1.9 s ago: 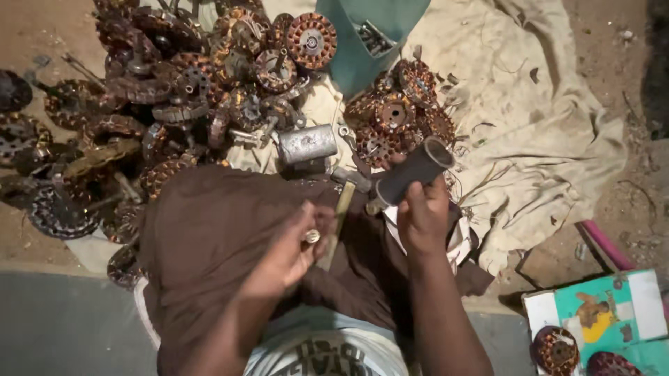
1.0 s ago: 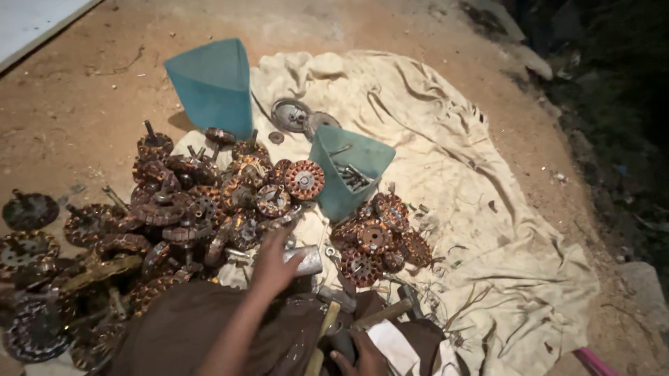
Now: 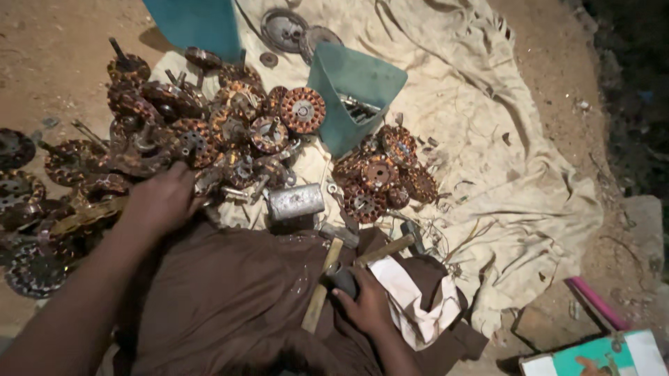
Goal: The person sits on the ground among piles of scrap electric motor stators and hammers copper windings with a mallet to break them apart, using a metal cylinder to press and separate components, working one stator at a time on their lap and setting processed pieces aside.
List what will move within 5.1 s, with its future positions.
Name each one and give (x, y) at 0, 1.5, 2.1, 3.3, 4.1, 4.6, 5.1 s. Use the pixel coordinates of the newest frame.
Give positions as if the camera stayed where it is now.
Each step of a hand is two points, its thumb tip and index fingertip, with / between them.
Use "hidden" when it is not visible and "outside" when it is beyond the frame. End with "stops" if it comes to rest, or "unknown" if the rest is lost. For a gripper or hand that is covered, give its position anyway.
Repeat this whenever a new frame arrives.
large wooden-handled hammer: (326, 274) (326, 274) (326, 274) (379, 256) (343, 236) (392, 232) (370, 264)
small copper-wound stator with silver core: (205, 184) (299, 257) (297, 210) (312, 193) stops
left hand: (193, 195)/(188, 181) (280, 245)/(285, 244) (284, 180)/(277, 184) (292, 160)/(292, 178) (294, 164)/(297, 177) (293, 161)/(295, 174) (289, 160)/(293, 173)
right hand: (336, 294)/(350, 270) (311, 262)/(306, 236) (304, 223)/(311, 195) (412, 182)/(407, 183) (338, 189)/(354, 160) (363, 175)/(384, 132) (477, 170)/(477, 117)

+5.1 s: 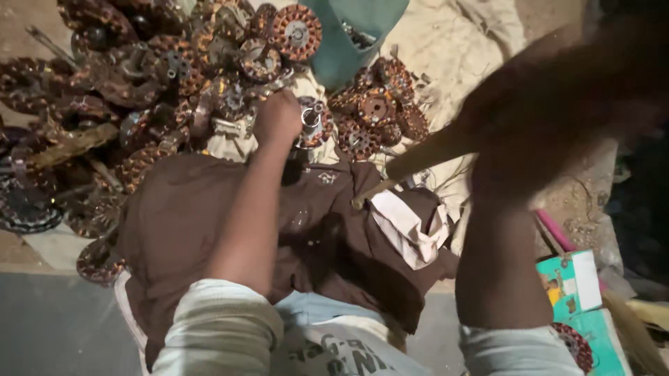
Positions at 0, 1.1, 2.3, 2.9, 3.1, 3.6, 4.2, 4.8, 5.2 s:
large wooden-handled hammer: (491, 127) (469, 146) (375, 166) (374, 163) (429, 141) (426, 152) (417, 145) (493, 150) (378, 177)
right hand: (537, 69)/(537, 14) (483, 90)/(509, 19) (366, 151)/(371, 110) (360, 148)/(360, 121) (428, 129)/(435, 95) (431, 129)/(428, 115) (415, 136)/(415, 111) (492, 128)/(490, 108) (360, 166)/(363, 143)

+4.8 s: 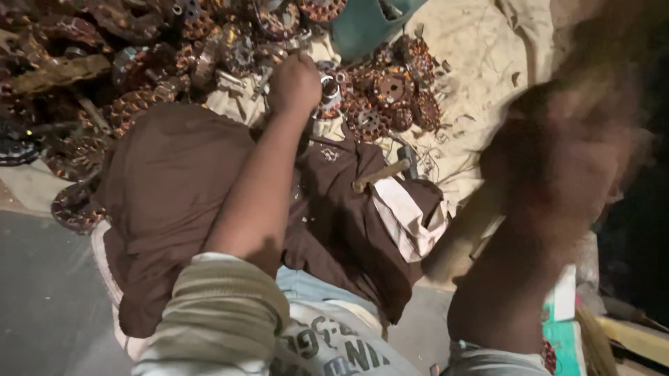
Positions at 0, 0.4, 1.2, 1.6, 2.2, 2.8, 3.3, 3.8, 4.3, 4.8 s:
large wooden-handled hammer: (533, 146) (386, 161) (513, 139) (403, 161) (375, 155) (398, 164) (377, 143) (435, 124) (483, 107) (500, 112)
left hand: (303, 50)/(303, 64) (308, 57)/(305, 64) (307, 49)/(308, 62) (309, 48)/(310, 60) (305, 32)/(304, 44) (313, 28)/(305, 36) (310, 40)/(302, 53) (306, 41)/(303, 63) (304, 39)/(301, 64) (301, 37)/(303, 63)
right hand: (535, 122)/(535, 100) (375, 144)/(381, 120) (531, 133)/(525, 116) (399, 146)/(406, 122) (368, 148)/(407, 98) (392, 130)/(394, 110) (380, 134)/(381, 121) (412, 122)/(432, 98) (464, 118)/(482, 94) (507, 129)/(508, 91)

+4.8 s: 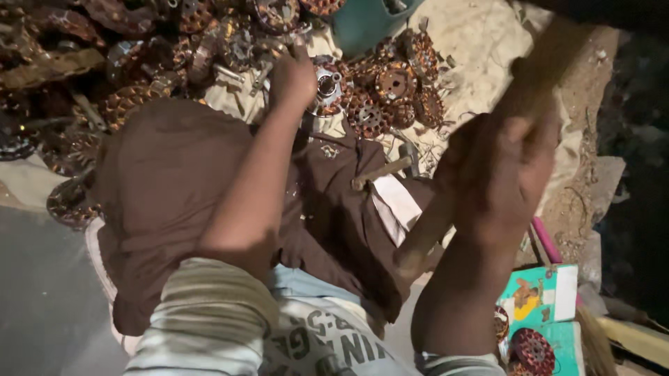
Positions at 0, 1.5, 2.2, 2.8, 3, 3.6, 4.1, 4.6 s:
large wooden-handled hammer: (507, 115) (390, 247) (363, 210) (316, 176) stops
small copper-wound stator with silver core: (325, 86) (331, 132) (275, 174) (284, 175) (285, 172) (283, 176) stops
short steel shaft piece: hidden hidden (273, 174) (286, 177) (287, 174) (328, 171) (321, 199) (329, 188)
left hand: (301, 30)/(304, 57) (336, 91)/(313, 110) (253, 151)/(269, 157) (275, 162)/(271, 168) (276, 163)/(269, 169) (281, 166)/(272, 171) stops
right hand: (514, 133)/(517, 92) (380, 220)/(379, 217) (355, 191)/(369, 163) (290, 192)/(296, 175) (288, 185)/(292, 170) (343, 176)/(324, 163) (331, 177)/(313, 185) (345, 176)/(324, 178)

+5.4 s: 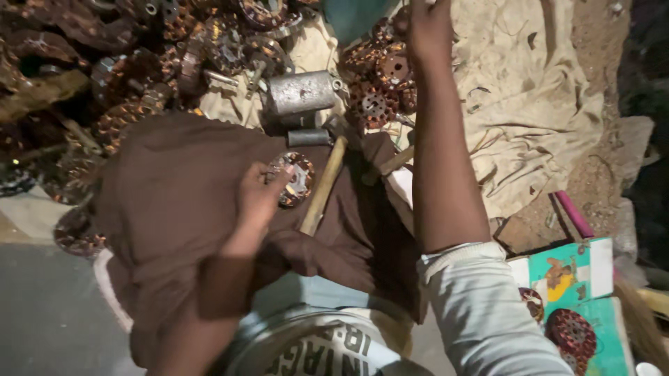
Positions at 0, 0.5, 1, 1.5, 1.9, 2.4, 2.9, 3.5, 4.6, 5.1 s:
dark metal pipe sleeve: (308, 137) (303, 138) (305, 135) (381, 116) stops
small copper-wound stator with silver core: (291, 179) (295, 187) (295, 188) (294, 189) (290, 190) (291, 179) (288, 174) (293, 172) (417, 107) (411, 127)
short steel shaft piece: hidden hidden hidden (300, 140) (290, 140) (324, 136) (385, 145) hidden hidden hidden
left hand: (289, 170)/(279, 174) (295, 178)/(285, 183) (296, 178)/(287, 182) (296, 180)/(286, 185) (296, 181)/(282, 188) (278, 176)/(273, 178) (291, 167)/(279, 171) (299, 167)/(284, 169) (292, 173)/(299, 175) (305, 170)/(303, 177)
right hand: outside (313, 128)/(323, 119) (304, 146)/(311, 118) (388, 114)/(382, 120) (300, 146)/(296, 134) (319, 148)/(326, 134) (354, 167)/(374, 133) (432, 21)/(461, 2) (466, 170)/(446, 159) outside/(664, 206)

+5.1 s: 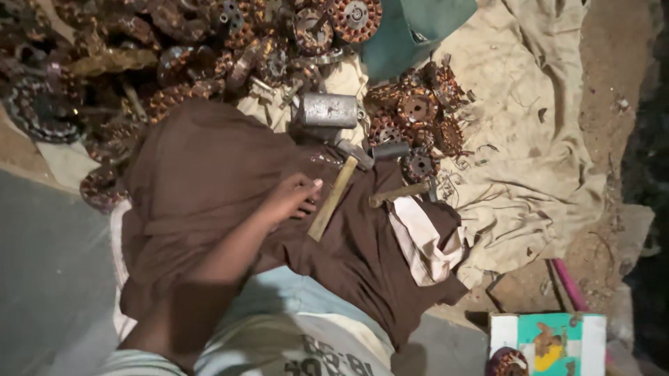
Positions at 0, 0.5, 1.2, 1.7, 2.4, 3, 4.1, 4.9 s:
dark metal pipe sleeve: (390, 150) (390, 150) (384, 154) (388, 160) (346, 138) (330, 99) hidden hidden
large wooden-handled hammer: (337, 188) (337, 188) (337, 188) (337, 188) (337, 188) (337, 188) (337, 188) (349, 193)
rusty copper-wound stator with shaft: (241, 69) (241, 69) (241, 73) (272, 93) (284, 75) (288, 85) (343, 116) (347, 93)
left hand: (318, 182)/(314, 191) (322, 176)/(320, 173) (257, 91)/(232, 68) (251, 95)/(260, 97) (283, 92)/(311, 102) (285, 90)/(303, 98) (333, 120)/(330, 80) (349, 133)/(341, 66)
right hand: outside/(650, 276) outside (376, 172)/(373, 146) (388, 163)/(384, 146) (340, 139)/(352, 122) (340, 109)/(346, 100) (326, 145)/(347, 119) (342, 158)/(365, 143)

